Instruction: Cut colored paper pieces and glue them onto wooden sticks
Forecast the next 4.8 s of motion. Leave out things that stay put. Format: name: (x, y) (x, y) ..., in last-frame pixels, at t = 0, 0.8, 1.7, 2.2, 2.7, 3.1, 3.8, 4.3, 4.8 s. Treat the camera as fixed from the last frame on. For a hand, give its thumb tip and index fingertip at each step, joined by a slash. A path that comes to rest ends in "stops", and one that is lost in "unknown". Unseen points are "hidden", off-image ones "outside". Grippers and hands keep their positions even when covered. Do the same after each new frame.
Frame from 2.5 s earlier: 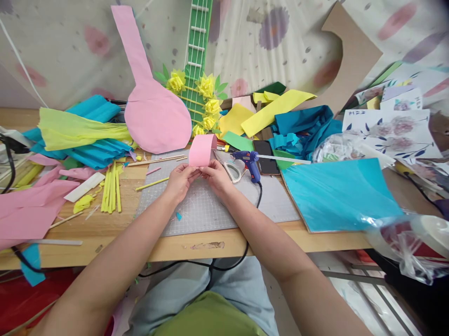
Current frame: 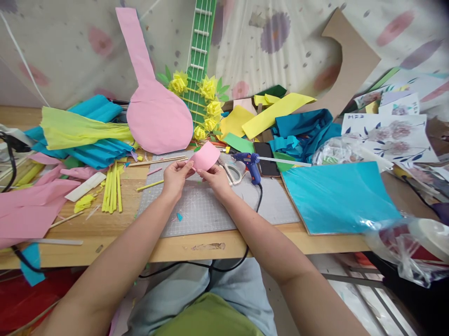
pink paper strip: (206, 156) (206, 155) (203, 167) (200, 170) (201, 173) (201, 173) (203, 178) (184, 155) (199, 155)
wooden stick wrapped in pink paper: (194, 166) (194, 166) (182, 160) (180, 159) (178, 160) (180, 165) (179, 165) (153, 156) (168, 161)
left hand: (194, 161)/(189, 165) (195, 162)/(194, 165) (187, 161)/(186, 158) (186, 161)/(183, 160) (186, 161)/(181, 163) (185, 163)/(180, 164) (182, 165)/(181, 158) (158, 151)/(154, 150) (172, 158)/(169, 157)
right hand: (197, 170)/(199, 170) (200, 165)/(202, 174) (185, 154)/(185, 152) (180, 153)/(181, 156) (176, 155)/(181, 159) (185, 144)/(188, 151) (190, 159)/(188, 162) (225, 175)/(228, 169) (247, 174)/(259, 180)

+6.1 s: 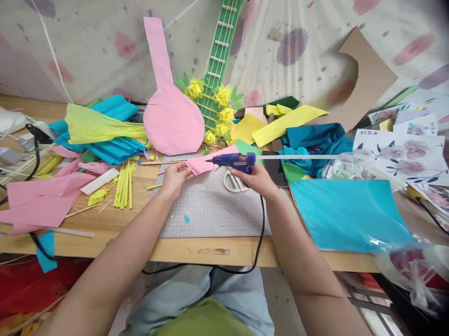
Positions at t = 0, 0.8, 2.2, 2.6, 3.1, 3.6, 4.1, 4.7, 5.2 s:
pink paper strip: (209, 160) (215, 159) (214, 162) (208, 157) (192, 149) (194, 153) (201, 156) stops
blue hot glue gun: (237, 162) (223, 177) (238, 166) (247, 161) (258, 164) (258, 166) stops
wooden stick wrapped in pink paper: (190, 167) (194, 169) (198, 169) (192, 163) (174, 156) (176, 158) (188, 161) stops
left hand: (195, 167)/(194, 164) (199, 169)/(199, 164) (203, 169)/(202, 165) (195, 162)/(193, 162) (174, 156)/(172, 155) (180, 159)/(175, 156) (192, 162)/(188, 159) stops
right hand: (232, 170)/(234, 170) (217, 184)/(219, 180) (229, 172)/(231, 169) (237, 167)/(238, 168) (250, 168)/(255, 170) unknown

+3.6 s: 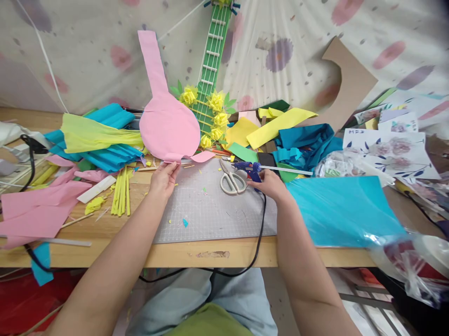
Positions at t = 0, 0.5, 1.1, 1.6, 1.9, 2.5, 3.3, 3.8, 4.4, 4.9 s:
pink paper strip: (191, 157) (197, 160) (196, 160) (196, 159) (201, 161) (204, 162) stops
white-handled scissors: (229, 177) (227, 178) (226, 174) (223, 185) (224, 184) (222, 186) (221, 186) (221, 185) (222, 185) (225, 186)
wooden stick wrapped in pink paper: (173, 162) (184, 165) (181, 164) (183, 164) (192, 167) (196, 170) stops
left hand: (176, 164)/(172, 161) (188, 166)/(185, 164) (184, 165)/(181, 164) (186, 165)/(183, 163) (195, 170)/(193, 167) (199, 172)/(198, 169) (198, 172)/(196, 170) stops

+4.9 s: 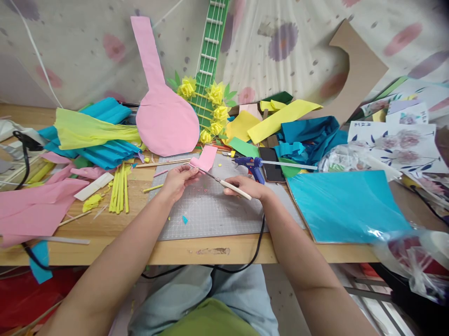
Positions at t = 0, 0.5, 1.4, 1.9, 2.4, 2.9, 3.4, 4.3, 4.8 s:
white-handled scissors: (224, 183) (224, 181) (221, 182) (220, 181) (220, 182) (227, 171) (230, 166) (210, 178) (210, 178)
wooden stick wrapped in pink paper: (196, 167) (197, 166) (200, 169) (199, 169) (199, 168) (197, 168) (185, 163) (192, 168) (193, 170)
left hand: (198, 170)/(194, 169) (200, 169)/(191, 170) (205, 173)/(193, 172) (205, 173)/(190, 172) (204, 173)/(190, 172) (199, 168)/(196, 167) (186, 161)/(189, 163) (190, 170)/(194, 162) (191, 170)/(194, 164)
right hand: (222, 193)/(231, 194) (222, 191)/(230, 193) (217, 191)/(223, 192) (217, 191)/(226, 193) (216, 191)/(225, 193) (232, 178)/(229, 188) (224, 172)/(229, 178) (208, 187)/(216, 180) (208, 187)/(216, 180)

